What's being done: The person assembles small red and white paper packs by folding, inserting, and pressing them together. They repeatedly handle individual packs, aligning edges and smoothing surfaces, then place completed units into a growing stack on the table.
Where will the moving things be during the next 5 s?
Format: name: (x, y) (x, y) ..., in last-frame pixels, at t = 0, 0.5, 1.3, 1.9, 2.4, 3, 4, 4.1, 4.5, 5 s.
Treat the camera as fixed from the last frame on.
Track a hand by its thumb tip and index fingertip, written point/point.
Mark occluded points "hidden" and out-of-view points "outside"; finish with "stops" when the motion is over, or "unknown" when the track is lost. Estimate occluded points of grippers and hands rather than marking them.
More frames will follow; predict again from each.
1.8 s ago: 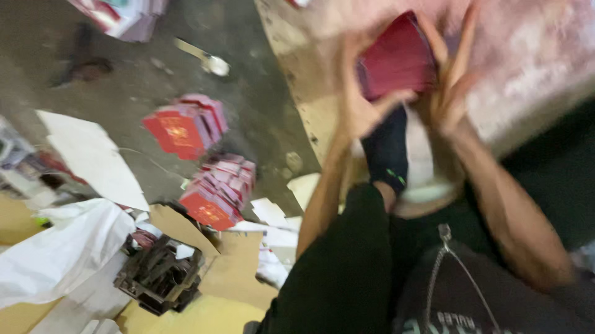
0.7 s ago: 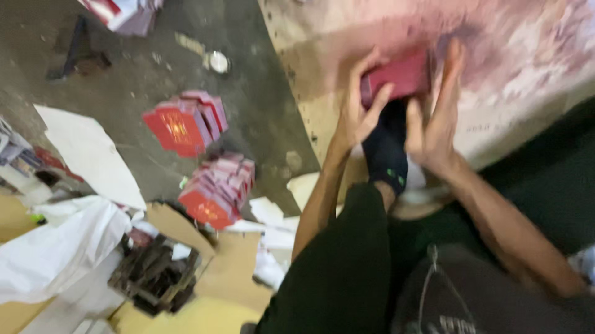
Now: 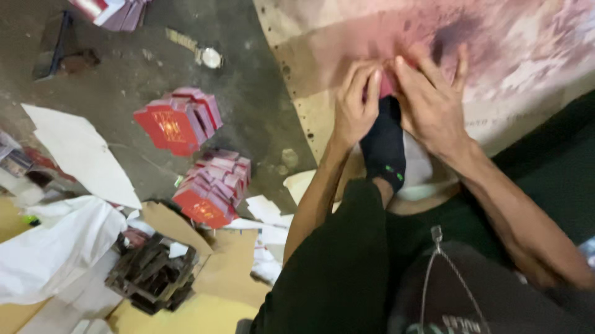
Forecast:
stack of red and white paper blanks: (389, 82) (401, 84) (412, 64) (405, 81) (406, 88) (424, 22) outside outside outside outside
left hand: (384, 79)/(389, 72) (391, 99)/(388, 79) (394, 80)/(390, 57) (393, 85)/(399, 67) (401, 82)/(406, 70) (392, 51)/(393, 21) outside outside outside outside
right hand: (408, 101)/(406, 66) (414, 100)/(407, 67) (415, 61)/(447, 16) (407, 78)/(416, 54) (420, 73)/(419, 42) (473, 17)/outside (477, 0)/outside outside (459, 7)/outside (501, 4)/outside

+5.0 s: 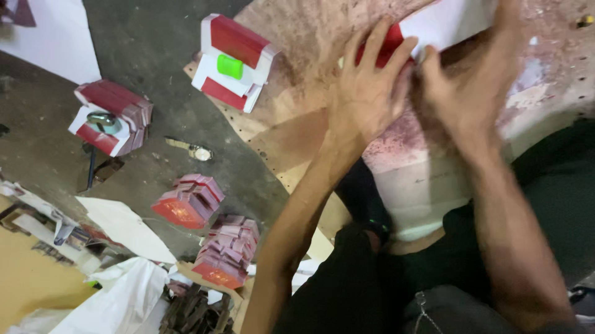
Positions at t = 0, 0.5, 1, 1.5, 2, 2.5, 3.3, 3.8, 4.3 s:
stack of red and white paper blanks: (420, 33) (418, 16) (421, 37) (416, 31) (414, 11) (426, 27) (423, 17) (430, 19) (423, 43)
round brown and black pressing tool: hidden hidden hidden hidden hidden (513, 32) outside (430, 50) (507, 17)
left hand: (396, 71)/(409, 36) (397, 53)/(403, 18) (403, 76)/(410, 44) (395, 67)/(394, 41) (386, 65)/(395, 27) (403, 62)/(370, 14) (395, 59)/(365, 14) (393, 61)/(363, 14) (406, 63)/(376, 18)
right hand: (422, 67)/(488, 3) (426, 43)/outside (426, 65)/outside (474, 91)/(560, 22) (452, 73)/(499, 9) (451, 47)/outside (504, 21)/outside (405, 52)/outside (491, 37)/outside

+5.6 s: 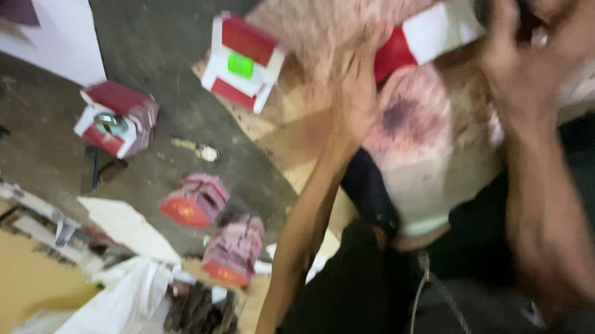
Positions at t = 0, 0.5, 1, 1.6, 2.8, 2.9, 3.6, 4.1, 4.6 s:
stack of red and white paper blanks: (423, 39) (421, 23) (422, 44) (430, 45) (394, 145) (379, 165) (386, 130) (387, 134) (393, 142)
smaller stack of red and white paper blanks: hidden hidden (386, 61) (276, 164) (278, 159) stops
round brown and black pressing tool: (511, 13) (502, 22) hidden hidden hidden hidden hidden hidden hidden
left hand: (409, 61)/(376, 12) (402, 70)/(398, 40) (392, 65)/(395, 34) (329, 131)/(306, 117) (398, 153)/(391, 125) (385, 160)/(377, 135) (362, 137)/(368, 115) (361, 141)/(370, 118) (382, 164)/(381, 138)
right hand: (505, 27)/outside (493, 53)/(531, 17) (438, 83)/(481, 30) (419, 81)/outside (416, 149)/(417, 138) (402, 155)/(409, 150) (393, 145)/(399, 147) (467, 95)/(478, 81) (408, 120)/(412, 107)

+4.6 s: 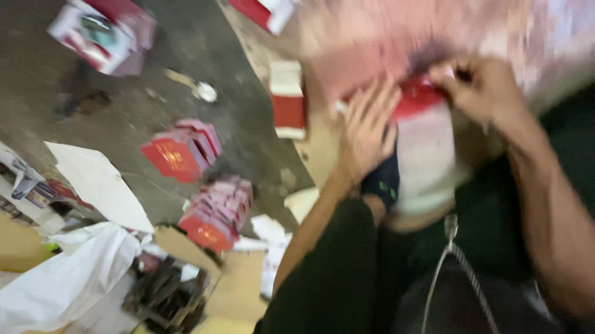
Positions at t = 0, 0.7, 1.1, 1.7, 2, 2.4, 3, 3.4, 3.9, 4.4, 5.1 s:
stack of red and white paper blanks: (404, 98) (393, 94) (394, 93) (394, 92) (392, 97) (391, 90) (385, 91) (389, 92) (389, 88) (389, 94) (384, 93)
left hand: (388, 124)/(393, 90) (383, 124)/(385, 93) (384, 124)/(387, 93) (385, 127)/(388, 95) (384, 129)/(380, 96) (383, 127)/(379, 97) (384, 127)/(380, 95) (384, 125)/(377, 92) stops
right hand: (423, 73)/(427, 64) (421, 71)/(431, 55) (419, 75)/(428, 60) (418, 81)/(427, 64) (419, 76)/(430, 63) (420, 76)/(425, 60) (413, 75)/(422, 60) (417, 83)/(421, 58) (409, 74)/(419, 52) (409, 75)/(416, 61) (401, 76)/(410, 59)

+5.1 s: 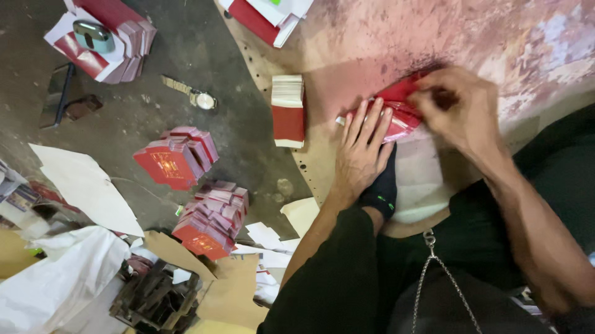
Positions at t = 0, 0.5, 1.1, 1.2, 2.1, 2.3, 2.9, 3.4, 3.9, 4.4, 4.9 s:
stack of red and white paper blanks: (398, 106) (395, 102) (397, 109) (393, 107) (391, 107) (393, 108) (392, 105) (390, 109) (386, 99) (385, 97) (385, 104)
left hand: (392, 138)/(389, 106) (391, 139)/(389, 106) (392, 141)/(388, 108) (392, 141)/(388, 108) (393, 142)/(381, 109) (394, 142)/(381, 109) (394, 140)/(381, 109) (393, 140)/(380, 110) (394, 138)/(378, 107) (391, 138)/(376, 108) (387, 137)/(370, 108)
right hand: (418, 90)/(428, 73) (422, 90)/(426, 79) (416, 90)/(422, 77) (412, 94)/(418, 80) (412, 94)/(417, 83) (416, 95)/(419, 81) (408, 92)/(416, 80) (410, 94)/(414, 78) (402, 98)/(409, 79) (401, 96)/(408, 77) (398, 93)/(404, 80)

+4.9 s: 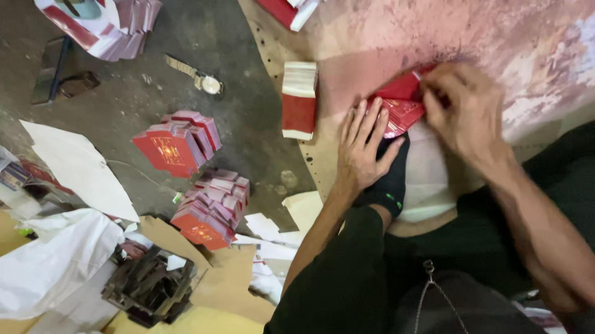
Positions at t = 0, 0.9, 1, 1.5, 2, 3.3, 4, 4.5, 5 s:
stack of red and white paper blanks: (400, 102) (392, 100) (392, 104) (395, 98) (391, 99) (392, 100) (387, 110) (386, 110) (386, 102)
left hand: (399, 136)/(385, 106) (395, 137)/(378, 106) (395, 139)/(378, 108) (395, 140)/(377, 109) (395, 142)/(378, 112) (387, 139)/(371, 112) (384, 138)/(368, 110) stops
right hand: (416, 92)/(422, 78) (405, 97)/(412, 77) (406, 99)/(413, 80) (408, 95)/(412, 85) (398, 98)/(402, 83) (391, 99)/(402, 79) (395, 98)/(401, 80) (390, 108)/(400, 84) (402, 90)/(405, 71)

